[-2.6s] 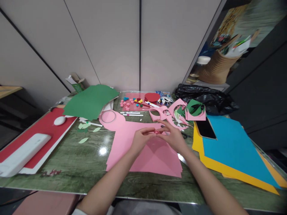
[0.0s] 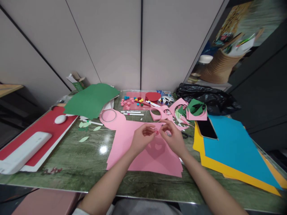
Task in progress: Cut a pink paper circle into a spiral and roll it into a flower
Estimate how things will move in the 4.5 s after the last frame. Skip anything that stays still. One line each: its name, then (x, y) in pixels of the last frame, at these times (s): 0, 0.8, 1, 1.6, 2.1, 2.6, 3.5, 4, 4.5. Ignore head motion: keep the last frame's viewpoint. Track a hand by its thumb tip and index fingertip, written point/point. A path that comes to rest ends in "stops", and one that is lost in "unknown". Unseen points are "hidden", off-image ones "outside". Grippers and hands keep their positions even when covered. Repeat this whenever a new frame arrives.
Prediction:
right hand: (161, 131)/(160, 122) (160, 132)/(159, 132) (159, 133)/(157, 133) (158, 131)/(157, 133) (158, 131)/(158, 131) (159, 132)/(158, 133) (158, 131)/(155, 132) (159, 132)/(156, 133) (157, 132)/(158, 136)

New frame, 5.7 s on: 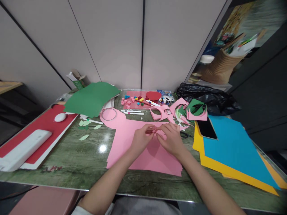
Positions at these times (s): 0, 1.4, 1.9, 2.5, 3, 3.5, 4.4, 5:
right hand: (158, 132)/(156, 131) (158, 136)/(158, 136) (158, 134)/(158, 134) (158, 136)/(157, 134) (158, 133)/(158, 132) (159, 133)/(158, 132) (160, 133)/(157, 129) (158, 135)/(155, 131)

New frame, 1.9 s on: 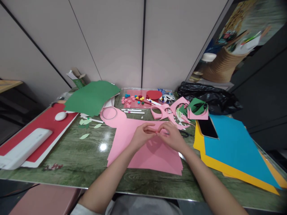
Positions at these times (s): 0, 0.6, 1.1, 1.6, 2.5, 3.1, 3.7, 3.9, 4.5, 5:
left hand: (158, 134)/(155, 126) (157, 135)/(157, 125) (158, 134)/(156, 124) (157, 134)/(156, 123) (158, 132)/(155, 123) (159, 133)/(156, 123) (159, 133)/(156, 124) (159, 133)/(157, 124) (159, 133)/(160, 131) (159, 135)/(159, 133)

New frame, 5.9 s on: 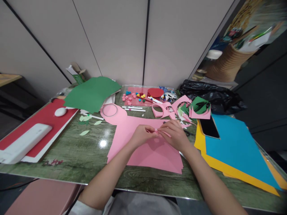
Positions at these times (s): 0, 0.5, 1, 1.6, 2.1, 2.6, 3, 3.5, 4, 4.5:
left hand: (160, 136)/(158, 134) (158, 136)/(157, 136) (158, 137)/(158, 137) (161, 139)/(159, 137) (159, 131)/(156, 131) (160, 132)/(157, 131) (157, 128)/(158, 130) (156, 127)/(158, 131) (156, 128)/(158, 131) (158, 129)/(159, 130)
right hand: (160, 132)/(158, 131) (159, 132)/(159, 132) (160, 130)/(159, 132) (185, 116)/(184, 117) (161, 134)/(157, 131) (160, 132)/(157, 129) (163, 130)/(161, 127) (162, 132)/(162, 127) (162, 132)/(163, 124) (162, 132)/(165, 124)

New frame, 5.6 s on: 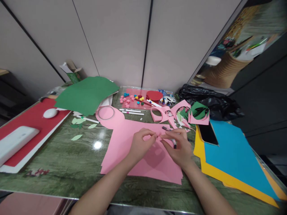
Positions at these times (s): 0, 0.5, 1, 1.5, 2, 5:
small rolled pink paper flower: (158, 136) (158, 136) (157, 136) (157, 137) (158, 137) (148, 127)
left hand: (156, 135)/(158, 137) (156, 135)/(158, 137) (155, 136)/(157, 137) (155, 137)/(156, 138) (156, 137)/(158, 138) (149, 126)/(146, 123)
right hand: (163, 139)/(165, 132) (163, 139)/(166, 131) (161, 138)/(162, 128) (160, 138)/(161, 128) (160, 138)/(161, 125) (200, 133)/(198, 131)

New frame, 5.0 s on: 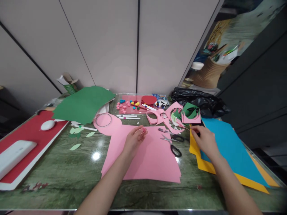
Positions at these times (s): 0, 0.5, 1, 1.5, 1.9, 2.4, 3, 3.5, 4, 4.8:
thin wooden stick: (204, 124) (204, 124) (204, 124) (212, 133) (211, 134) (235, 137) (165, 136) (163, 140) (162, 139) (159, 145)
left hand: (145, 129)/(143, 127) (142, 128)/(140, 126) (143, 129)/(141, 127) (145, 130)/(144, 128) (147, 132)/(146, 128) (146, 131)/(144, 126) (146, 132)/(145, 127) (148, 133)/(147, 128) stops
right hand: (193, 131)/(192, 130) (197, 134)/(201, 130) unknown

